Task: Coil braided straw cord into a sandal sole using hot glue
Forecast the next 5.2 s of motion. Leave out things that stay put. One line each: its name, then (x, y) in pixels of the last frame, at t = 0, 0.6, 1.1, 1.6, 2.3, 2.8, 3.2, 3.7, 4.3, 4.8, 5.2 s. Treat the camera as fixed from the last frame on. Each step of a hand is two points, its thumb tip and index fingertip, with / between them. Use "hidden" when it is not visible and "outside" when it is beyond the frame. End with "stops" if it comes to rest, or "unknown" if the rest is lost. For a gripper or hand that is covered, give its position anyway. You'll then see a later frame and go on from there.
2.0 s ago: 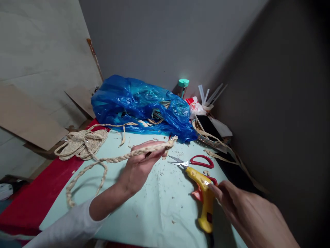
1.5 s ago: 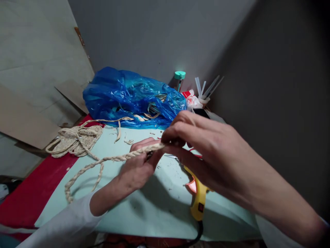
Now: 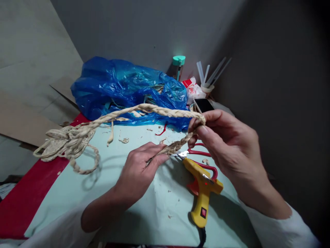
coiled straw sandal sole with braided cord: (163, 152) (168, 153) (170, 157) (169, 157) (171, 156) (163, 156) (161, 164) (156, 172) stops
left hand: (166, 153)/(171, 150) (165, 156)/(170, 149) (164, 161)/(172, 149) (163, 162)/(171, 151) (164, 157)/(172, 151) (163, 146)/(177, 156) (161, 147)/(167, 145) (162, 148)/(163, 147) (168, 153)/(167, 150) (166, 154)/(167, 151) (165, 153)/(166, 152)
right hand: (195, 127)/(194, 125) (197, 127)/(196, 127) (193, 131)/(189, 131) (192, 133)/(190, 132) (184, 138)/(181, 139) (183, 138)/(180, 140) (187, 140)/(184, 142) (180, 147)/(178, 149) (177, 149)/(180, 149) (175, 154)/(181, 156) (173, 158)/(178, 159)

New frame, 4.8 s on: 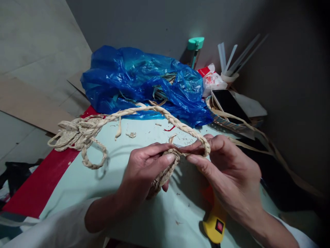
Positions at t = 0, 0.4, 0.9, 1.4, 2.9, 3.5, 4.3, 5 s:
coiled straw sandal sole with braided cord: (164, 174) (164, 172) (162, 171) (172, 174) (195, 183) (196, 186) (193, 177) (178, 149)
left hand: (177, 154)/(178, 150) (175, 152)/(176, 150) (173, 150)/(175, 150) (180, 150)/(177, 139) (175, 146)/(173, 145) (172, 146)/(179, 144) (177, 148)/(179, 141) (170, 139)/(173, 136)
right hand: (189, 155)/(196, 158) (185, 159)/(192, 161) (185, 157)/(188, 159) (188, 149)/(188, 144) (196, 163)/(202, 141) (195, 163)/(201, 139) (194, 155)/(201, 134) (182, 159)/(179, 160)

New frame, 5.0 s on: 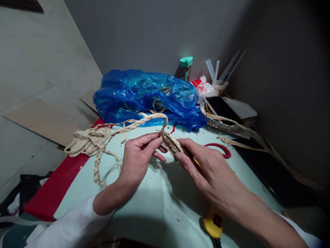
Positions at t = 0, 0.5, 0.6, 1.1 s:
coiled straw sandal sole with braided cord: (173, 146) (173, 148) (174, 151) (174, 154)
left hand: (166, 139)/(168, 136) (167, 141)/(172, 147) (166, 142)/(171, 153) (163, 147)/(169, 163)
right hand: (176, 154)/(174, 156) (182, 156)/(182, 167) (182, 157)/(182, 169) (184, 162)/(180, 171)

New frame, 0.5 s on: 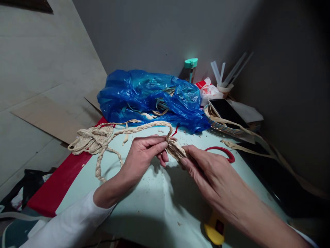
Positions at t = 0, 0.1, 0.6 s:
left hand: (170, 143)/(175, 149) (169, 143)/(173, 154) (165, 148)/(171, 165)

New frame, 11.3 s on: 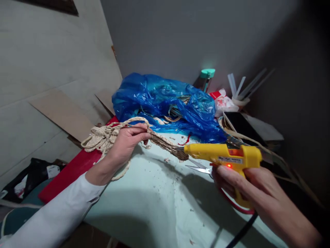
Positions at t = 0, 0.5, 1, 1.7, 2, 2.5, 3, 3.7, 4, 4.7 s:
coiled straw sandal sole with braided cord: (168, 145) (164, 134) (186, 194) (198, 230) (204, 218) (201, 203) (197, 198) (191, 191) (195, 188) (236, 177)
yellow hot glue gun: (231, 161) (229, 195) (226, 230) stops
left hand: (153, 135)/(149, 141) (149, 127)/(146, 133) (168, 163)/(158, 172) (179, 182)/(175, 178) (186, 177)/(182, 173) (185, 172)/(183, 168) (183, 168)/(183, 169) (178, 164)/(175, 167) (177, 162)/(171, 163) (209, 154)/(197, 153)

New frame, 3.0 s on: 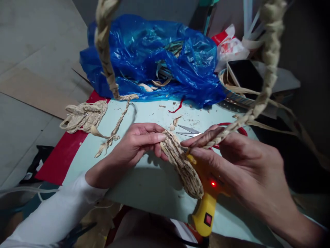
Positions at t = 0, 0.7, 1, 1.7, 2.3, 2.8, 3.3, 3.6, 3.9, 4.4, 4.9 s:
coiled straw sandal sole with braided cord: (181, 164) (177, 157) (181, 155) (229, 138) (293, 141) (285, 136) (295, 136) outside hidden hidden hidden
left hand: (168, 136)/(169, 137) (164, 133)/(161, 136) (163, 130)/(157, 132) (196, 113)/(182, 116) (211, 83)/(206, 66) (225, 127)/(229, 94) (230, 126)/(239, 92) (212, 96)/(198, 36) (163, 48)/(163, 48) unknown
right hand: (191, 148)/(190, 147) (185, 147)/(181, 147) (196, 135)/(188, 137) (211, 144)/(233, 112) (249, 138)/(315, 99) (242, 134)/(303, 92) (244, 135)/(300, 97) (286, 109)/outside unknown

